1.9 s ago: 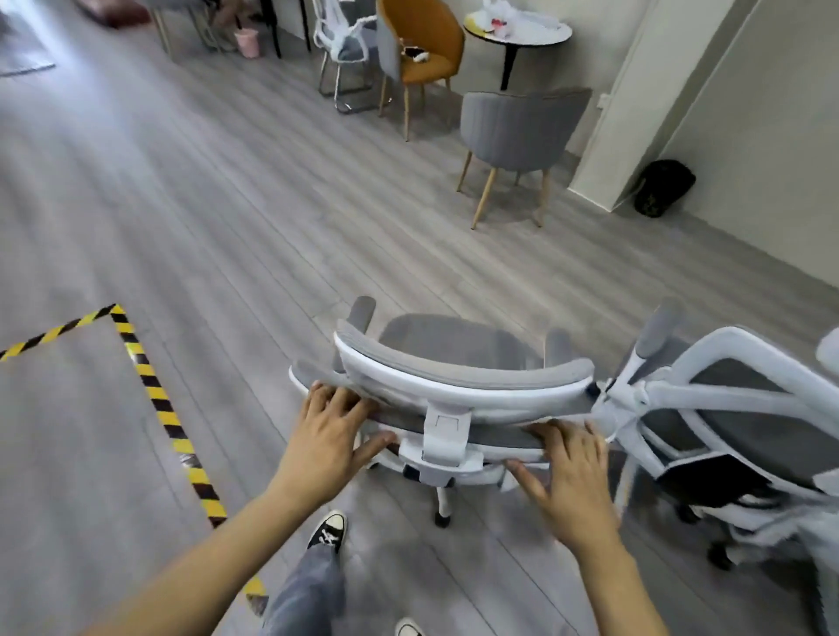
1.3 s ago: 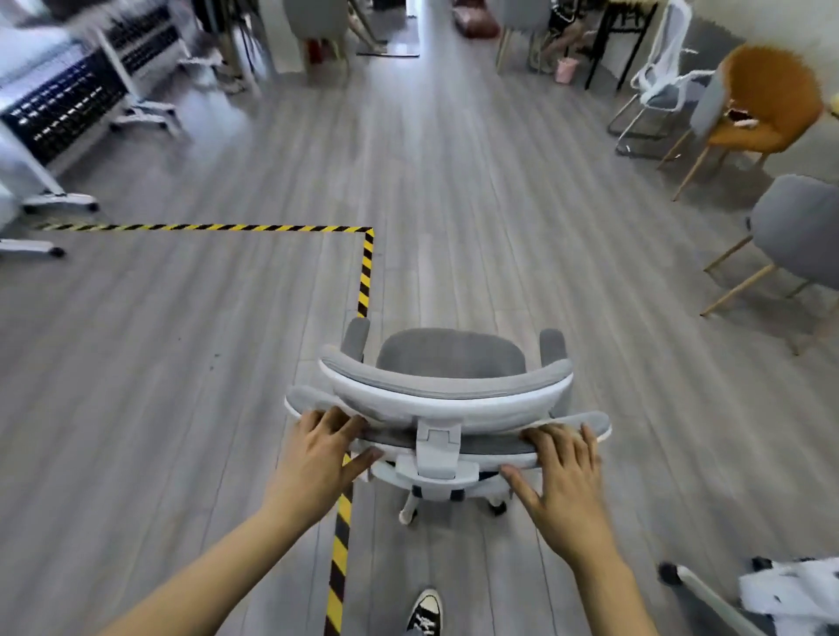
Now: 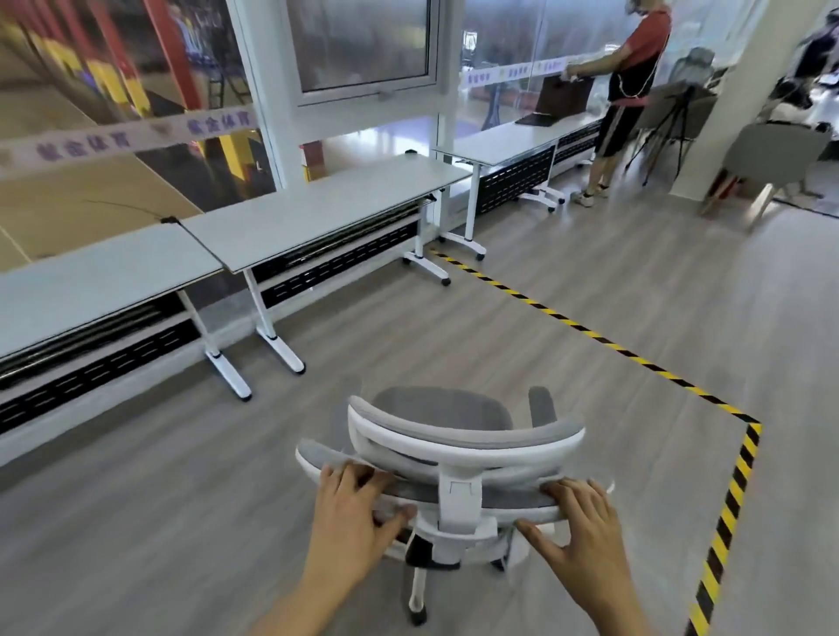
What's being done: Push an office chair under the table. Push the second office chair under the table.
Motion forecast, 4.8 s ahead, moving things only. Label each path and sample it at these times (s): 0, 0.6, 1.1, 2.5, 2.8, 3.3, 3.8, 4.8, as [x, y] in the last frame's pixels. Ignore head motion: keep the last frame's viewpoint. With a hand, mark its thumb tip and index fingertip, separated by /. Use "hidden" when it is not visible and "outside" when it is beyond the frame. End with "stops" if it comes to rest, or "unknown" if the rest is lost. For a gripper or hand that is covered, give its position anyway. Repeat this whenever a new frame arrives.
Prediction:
white office chair with gray mesh: [452, 472] [421, 330] [438, 274] [475, 272] stops
left hand: [406, 509]/[396, 485] [369, 265]/[367, 268] [403, 204]/[404, 208] [468, 203]/[483, 204] [509, 246]/[530, 249] [651, 419]/[681, 439] outside unknown
right hand: [521, 522]/[541, 495] [429, 286]/[446, 288] [448, 217]/[459, 222] [482, 215]/[502, 210] [517, 269]/[546, 268] [656, 484]/[710, 521] unknown

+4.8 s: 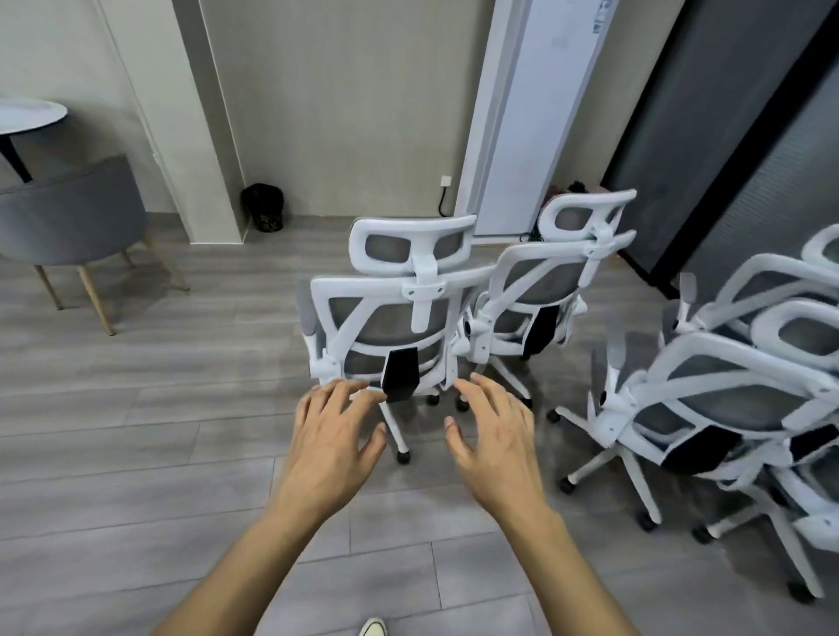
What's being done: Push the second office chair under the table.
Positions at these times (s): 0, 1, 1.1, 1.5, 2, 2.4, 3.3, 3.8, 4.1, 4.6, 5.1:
white office chair with gray mesh: [391, 325] [386, 329] [392, 333] [370, 358] [302, 511] outside hidden hidden hidden hidden hidden
left hand: [378, 427]/[380, 403] [403, 277]/[380, 283] [414, 281]/[390, 285] [418, 314]/[396, 325] [406, 505]/[378, 542] outside unknown
right hand: [453, 420]/[457, 383] [459, 280]/[462, 274] [464, 278]/[465, 272] [451, 289]/[442, 286] [405, 402]/[381, 389] [331, 621]/[278, 605] unknown

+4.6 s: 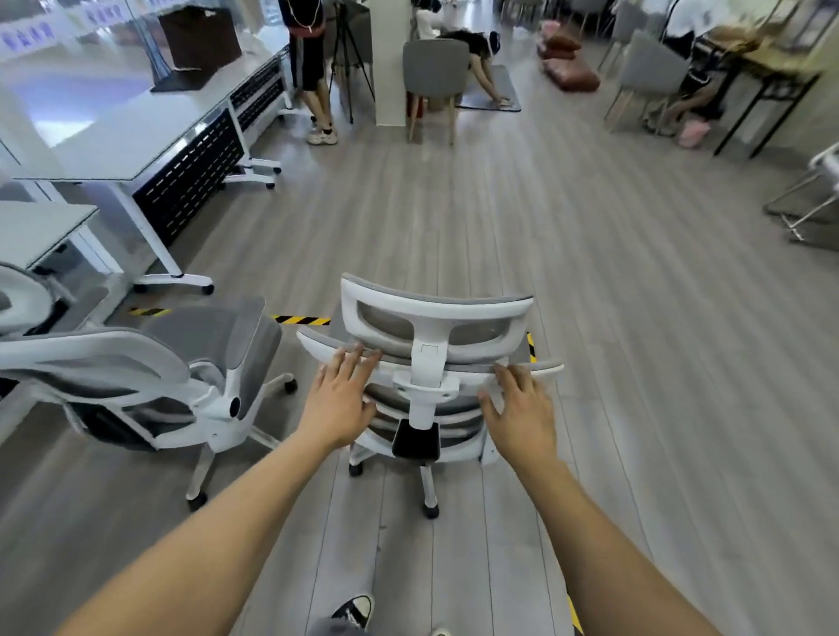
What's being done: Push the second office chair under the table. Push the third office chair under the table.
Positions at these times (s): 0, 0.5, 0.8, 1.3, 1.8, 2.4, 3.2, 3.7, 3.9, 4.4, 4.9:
white office chair with gray mesh: [426, 374] [417, 350] stops
left hand: [372, 396]/[373, 347] [355, 344]/[362, 318] [428, 363]/[440, 349] outside unknown
right hand: [482, 393]/[496, 371] [471, 368]/[489, 336] [517, 415]/[541, 388] outside unknown

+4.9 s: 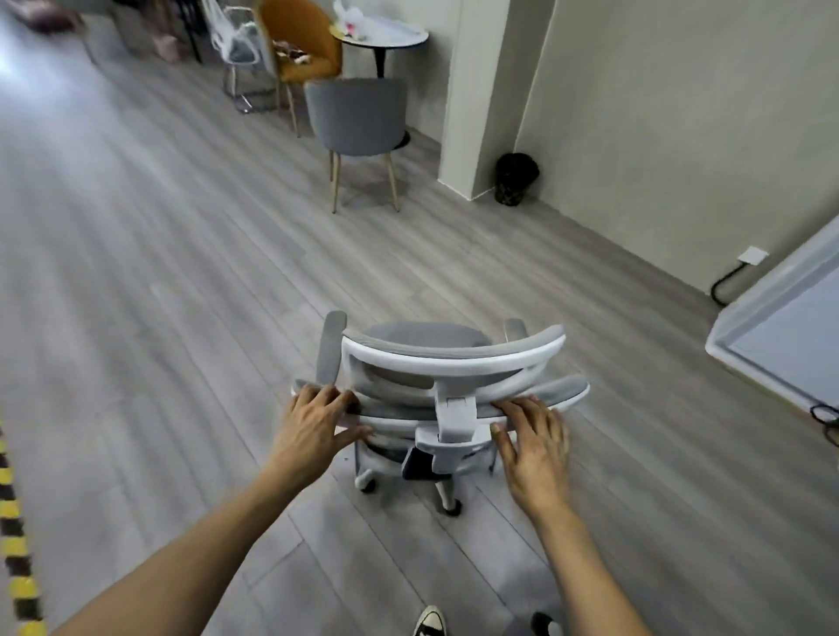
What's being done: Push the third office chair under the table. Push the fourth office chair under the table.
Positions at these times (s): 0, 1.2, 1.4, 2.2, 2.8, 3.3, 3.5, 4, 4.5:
white office chair with gray mesh: [439, 400] outside outside outside outside outside outside outside outside
left hand: [360, 426]/[341, 412] outside outside unknown
right hand: [490, 424]/[491, 404] outside outside unknown

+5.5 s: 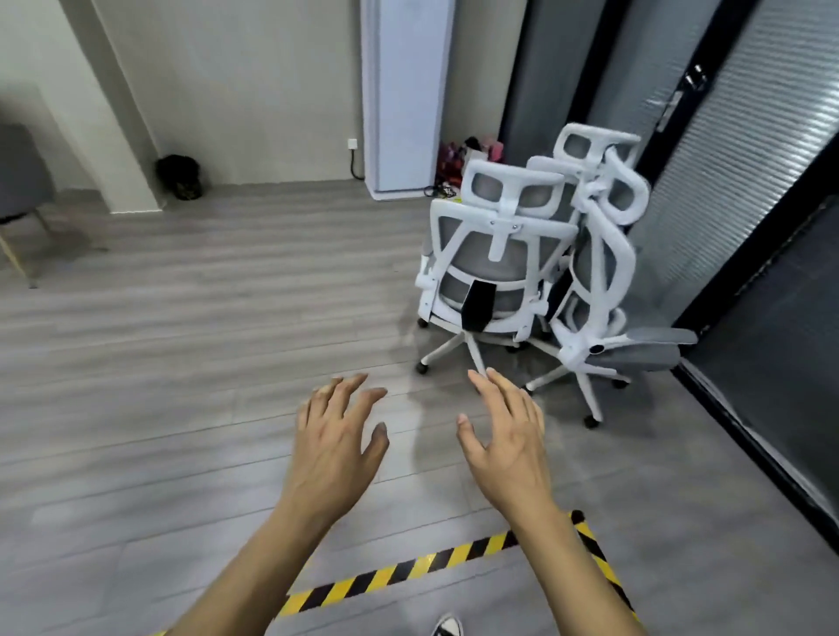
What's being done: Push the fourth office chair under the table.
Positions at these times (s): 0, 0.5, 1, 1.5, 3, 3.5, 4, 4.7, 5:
white office chair with gray mesh: [492, 262] [492, 262] [497, 252] [493, 266] [258, 573] outside outside outside outside
left hand: [378, 426]/[380, 396] [473, 252]/[472, 244] [481, 197]/[476, 198] [477, 213]/[467, 214] [313, 625]/outside outside unknown
right hand: [465, 417]/[474, 373] [530, 259]/[536, 239] [526, 214]/[533, 201] [530, 222]/[537, 224] [330, 470]/[297, 458] outside outside unknown

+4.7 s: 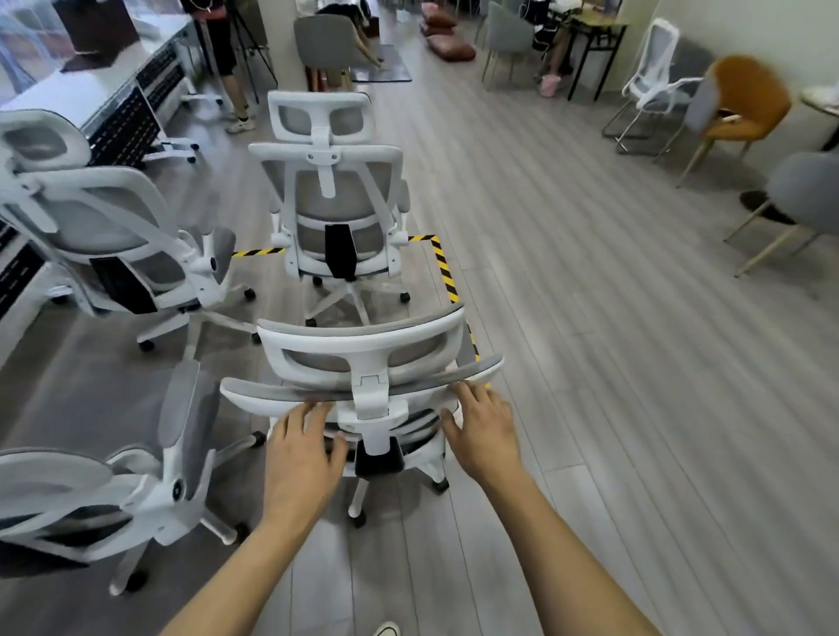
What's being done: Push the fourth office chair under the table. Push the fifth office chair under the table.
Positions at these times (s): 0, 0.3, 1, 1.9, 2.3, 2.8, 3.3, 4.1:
white office chair with gray mesh: [367, 393] [342, 412] stops
left hand: [340, 439]/[331, 415] [503, 490]/[500, 458] outside unknown
right hand: [450, 412]/[455, 390] [609, 481]/[613, 442] outside unknown

